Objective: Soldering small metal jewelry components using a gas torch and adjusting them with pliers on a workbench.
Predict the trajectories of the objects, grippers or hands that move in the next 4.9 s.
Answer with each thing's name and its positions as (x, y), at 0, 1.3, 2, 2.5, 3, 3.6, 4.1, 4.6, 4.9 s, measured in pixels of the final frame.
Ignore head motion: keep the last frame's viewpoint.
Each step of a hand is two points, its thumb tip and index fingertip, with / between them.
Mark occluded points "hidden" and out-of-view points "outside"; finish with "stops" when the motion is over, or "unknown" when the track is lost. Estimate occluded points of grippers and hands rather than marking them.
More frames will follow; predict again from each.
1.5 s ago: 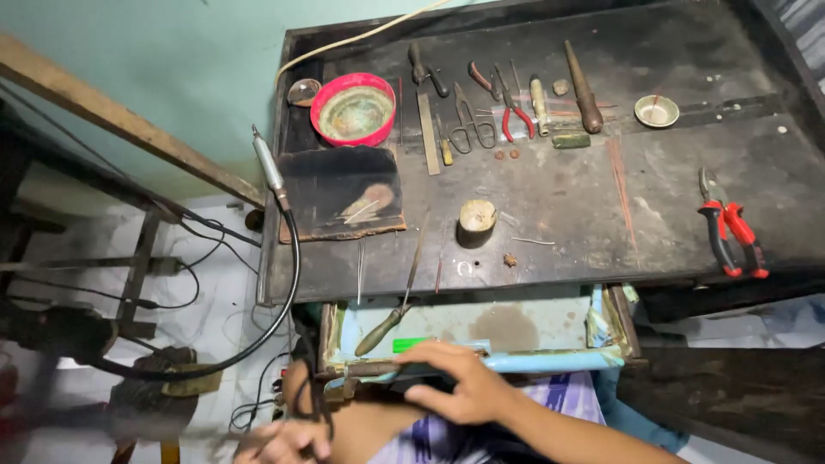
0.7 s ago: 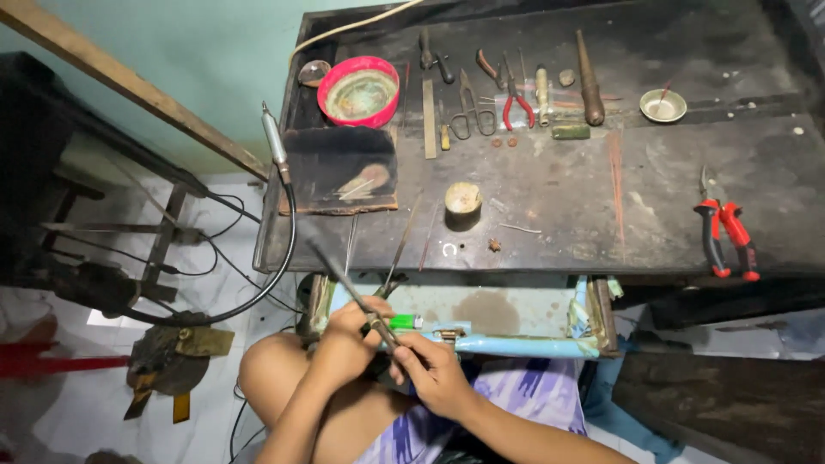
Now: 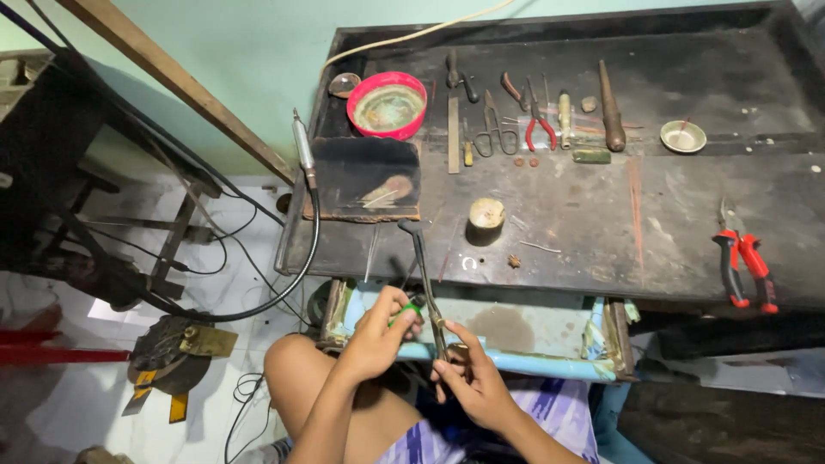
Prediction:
gas torch: (431, 303) (413, 287) (364, 273) (342, 266) stops
green lighter: (409, 312) (384, 265) (382, 294) (381, 313) stops
left hand: (408, 317)/(407, 308) (366, 248)/(391, 262) (370, 307)/(376, 300) (352, 304)/(337, 284) stops
right hand: (440, 371)/(446, 323) (411, 355)/(421, 297) (383, 347)/(371, 278) (457, 307)/(451, 288) stops

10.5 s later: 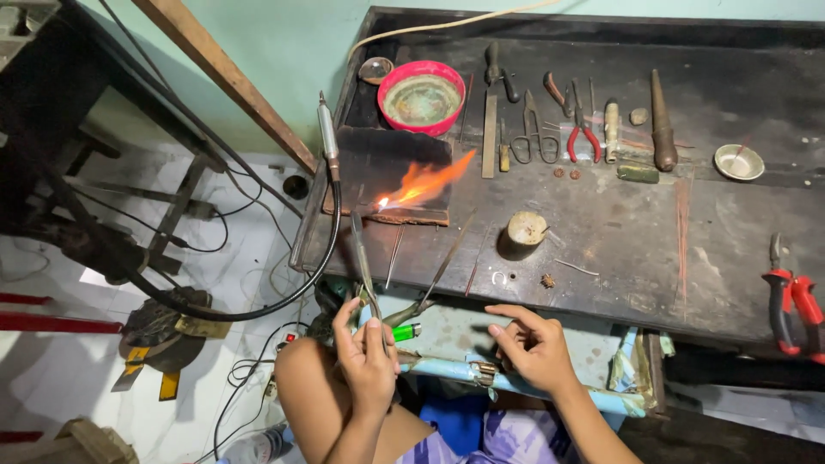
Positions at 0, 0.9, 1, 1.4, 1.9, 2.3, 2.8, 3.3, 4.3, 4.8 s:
gas torch: (365, 273) (366, 276) (370, 273) (369, 273) (363, 277) (368, 274) (374, 270) (152, 365) (295, 173) (304, 171)
left hand: (374, 324)/(359, 299) (374, 321)/(359, 298) (376, 319)/(361, 297) (375, 319)/(362, 294) (372, 324)/(358, 299) (376, 318)/(360, 295) (381, 313)/(366, 286) (187, 376)/(139, 373) (289, 190)/(292, 187) (300, 187)/(300, 182)
right hand: (493, 333)/(487, 312) (492, 333)/(487, 312) (492, 333)/(486, 312) (491, 333)/(486, 313) (492, 333)/(486, 313) (493, 333)/(486, 314) (495, 333)/(487, 315) (503, 354)/(497, 337) (500, 367)/(514, 353) (492, 360)/(507, 347)

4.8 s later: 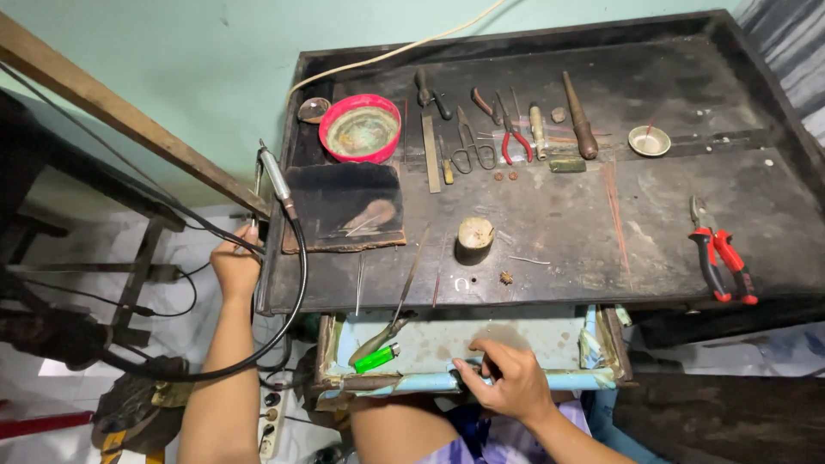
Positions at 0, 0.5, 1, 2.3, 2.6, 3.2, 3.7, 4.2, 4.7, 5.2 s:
blue-lined workbench drawer: (470, 351) (468, 358) (464, 360) (470, 396) (478, 391) stops
steel tweezers: (360, 282) (360, 282) (360, 282) (341, 246) (344, 239) (340, 237) (343, 146) (343, 153) (343, 152) (333, 146)
short thin metal wire: (365, 223) (365, 223) (365, 223) (365, 223) (365, 223) (364, 213) (357, 142) (361, 147) (360, 145) (358, 126)
left hand: (253, 232)/(252, 227) (266, 269)/(263, 265) (360, 451)/(383, 444) (330, 255)/(331, 247) (331, 252)/(330, 245) (328, 229)/(330, 225) (326, 144)/(328, 148) (327, 150)/(327, 155) (327, 157)/(329, 158) (325, 154)/(327, 151)
right hand: (460, 364)/(472, 348) (458, 373)/(468, 360) (447, 410)/(454, 377) (468, 461)/(459, 461) (510, 456)/(476, 448) (479, 359)/(475, 351) (479, 359)/(478, 348) (482, 354)/(480, 342) (488, 355)/(487, 339) (488, 357)/(487, 343)

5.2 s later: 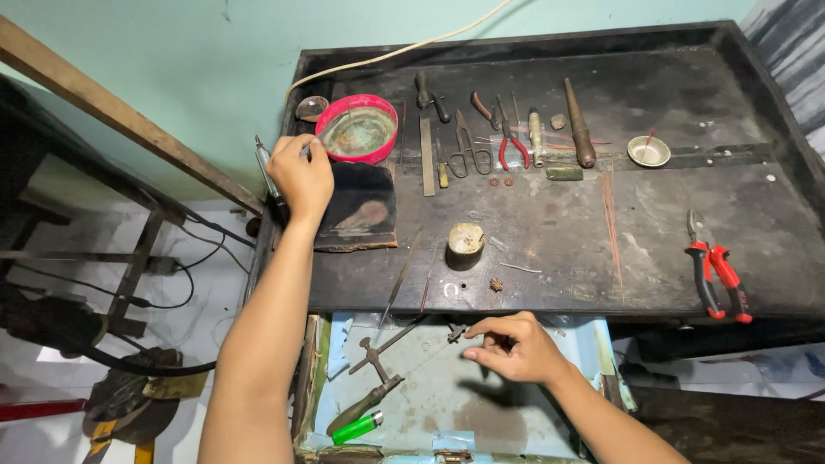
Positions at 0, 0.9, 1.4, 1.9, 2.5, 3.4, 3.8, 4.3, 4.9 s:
steel tweezers: (322, 137) (329, 241) hidden hidden (339, 270) stops
short thin metal wire: (348, 117) (344, 222) (387, 263) (434, 307) hidden hidden (451, 310) (481, 315) (472, 318)
left hand: (314, 145)/(316, 141) (315, 259)/(314, 252) (386, 291)/(390, 289) (412, 313)/(416, 314) (389, 303)/(397, 269) (431, 315)/(412, 259) (449, 326)/(448, 294) (477, 344)/(481, 329) (467, 339)/(471, 332)
right hand: (469, 357)/(469, 342) (468, 356)/(466, 343) (485, 310)/(482, 297) (463, 301)/(462, 294) (436, 363)/(434, 350) (464, 358)/(435, 324) (467, 314)/(454, 308) (489, 311)/(492, 289) (481, 320)/(479, 301)

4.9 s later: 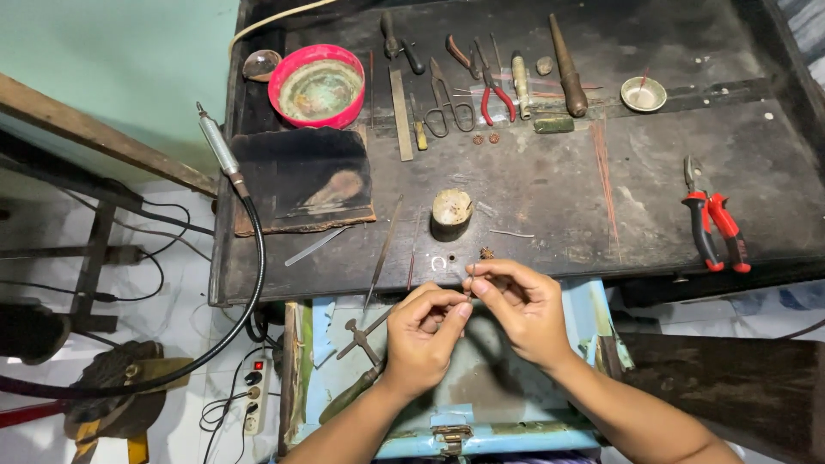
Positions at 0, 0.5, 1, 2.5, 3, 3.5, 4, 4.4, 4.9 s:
slightly bent silver wire: (512, 233) (512, 233) (512, 233) (512, 233) (512, 233) (513, 234) (566, 207) stops
left hand: (464, 313)/(468, 306) (463, 315)/(466, 310) (454, 316)/(454, 309) (455, 304)/(456, 310) (454, 305)/(455, 309) (447, 295)/(453, 291) (451, 301)/(458, 295) (458, 306)/(463, 300) (469, 316)/(470, 308)
right hand: (478, 290)/(474, 270) (477, 295)/(475, 278) (474, 298)/(478, 287) (468, 288)/(469, 271) (465, 289)/(466, 273) (523, 240)/(519, 223) (577, 215)/(576, 204) (489, 270)/(486, 253) (479, 289)/(474, 272)

